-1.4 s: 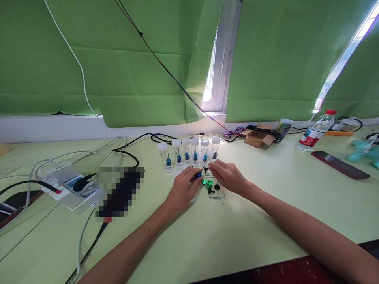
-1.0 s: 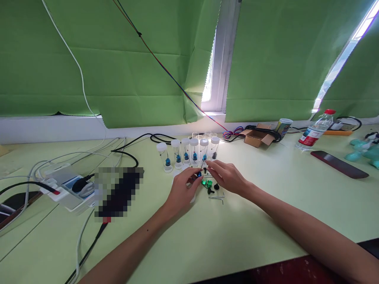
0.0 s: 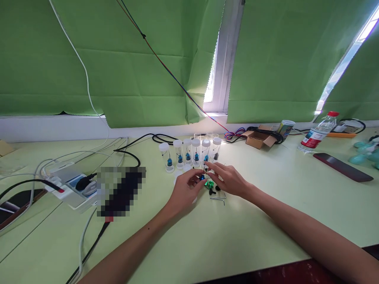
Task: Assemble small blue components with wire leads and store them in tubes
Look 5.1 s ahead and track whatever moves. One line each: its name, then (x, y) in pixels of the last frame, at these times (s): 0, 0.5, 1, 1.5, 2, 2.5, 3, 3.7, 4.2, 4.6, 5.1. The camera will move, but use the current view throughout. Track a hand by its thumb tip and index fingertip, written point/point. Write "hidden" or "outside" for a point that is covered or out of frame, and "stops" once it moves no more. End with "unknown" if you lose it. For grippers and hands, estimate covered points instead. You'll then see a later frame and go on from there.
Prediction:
small blue component with wire lead: (201, 177) (201, 175) (196, 172) (194, 171) stops
left hand: (206, 179)/(206, 175) (205, 178)/(205, 175) (201, 174)/(199, 171) (198, 172)/(196, 169) stops
right hand: (211, 174)/(205, 165) (213, 172)/(208, 164) (213, 173)/(212, 173) (212, 177)/(212, 178) (205, 187)/(204, 181) (206, 191)/(200, 181) (208, 185)/(202, 181) (209, 182)/(205, 180) (202, 195)/(195, 184) (200, 198)/(193, 184) (199, 198)/(193, 187)

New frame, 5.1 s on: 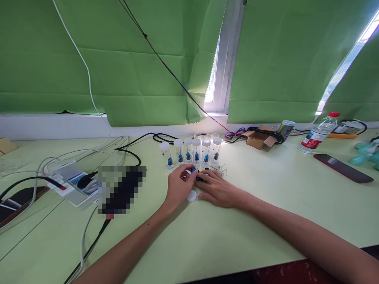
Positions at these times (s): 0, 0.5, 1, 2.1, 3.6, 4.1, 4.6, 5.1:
small blue component with wire lead: (192, 170) (193, 169) (193, 170) (200, 172) (202, 177) (201, 179) (202, 181) (203, 183)
left hand: (198, 171)/(195, 169) (197, 171)/(196, 169) (198, 171)/(196, 169) (204, 174)/(204, 172) (204, 174)/(206, 171) (204, 171)/(206, 177) (205, 172)/(205, 178) (207, 173)/(205, 182)
right hand: (199, 197)/(194, 186) (203, 188)/(198, 187) (204, 186)/(202, 188) (206, 179)/(205, 182) (209, 176)/(208, 180) (209, 176)/(208, 180) (210, 176)/(211, 181) (208, 177)/(211, 184)

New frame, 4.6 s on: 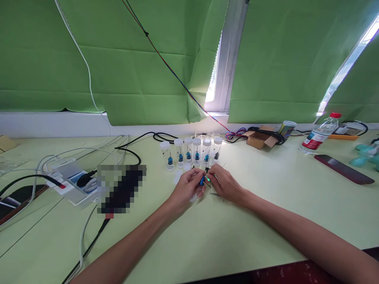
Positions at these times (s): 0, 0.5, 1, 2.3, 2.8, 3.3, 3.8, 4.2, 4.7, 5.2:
small blue component with wire lead: (202, 181) (204, 182) (205, 185) (205, 185) (204, 185) (205, 183) (200, 180) (197, 178) stops
left hand: (205, 172)/(205, 178) (207, 173)/(206, 182) (209, 174)/(206, 183) (207, 178)/(206, 183) (207, 176)/(205, 181) (209, 175)/(206, 180) (206, 172)/(199, 174) (200, 169)/(193, 171) stops
right hand: (210, 175)/(211, 181) (208, 177)/(211, 184) (207, 178)/(211, 185) (208, 179)/(213, 187) (209, 178)/(213, 186) (213, 173)/(217, 181) (211, 172)/(215, 180) (206, 183)/(208, 184) (207, 181)/(209, 183) (209, 180)/(211, 183)

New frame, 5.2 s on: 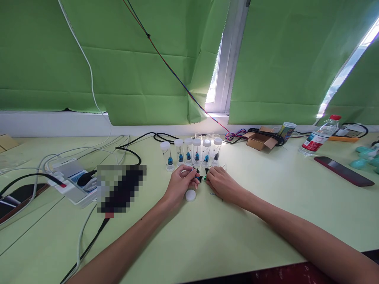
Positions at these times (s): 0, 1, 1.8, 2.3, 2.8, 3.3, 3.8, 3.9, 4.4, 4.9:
small silver hex key: hidden (205, 164) (204, 172) stops
left hand: (199, 170)/(193, 172) (204, 172)/(197, 174) (209, 177)/(202, 178) (209, 179)/(203, 179) (209, 179)/(203, 180) (208, 178)/(202, 179) (207, 176)/(201, 179) (208, 176)/(201, 179) (207, 174)/(202, 176) (204, 171)/(202, 174)
right hand: (209, 181)/(210, 183) (212, 171)/(207, 168) (212, 177)/(205, 172) (211, 178)/(204, 174) stops

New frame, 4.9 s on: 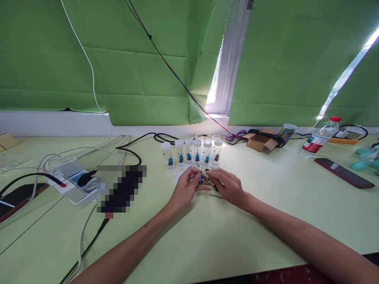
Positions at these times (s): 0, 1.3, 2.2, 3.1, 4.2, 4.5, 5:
small blue component with wire lead: (201, 179) (201, 178) (199, 172) (198, 173) (197, 175) (196, 175) (194, 171)
right hand: (213, 178)/(207, 176) (214, 175)/(209, 174) (213, 173)/(211, 175) (212, 174)/(211, 178) (214, 175)/(214, 181) (212, 176)/(211, 181) (210, 175)/(207, 171)

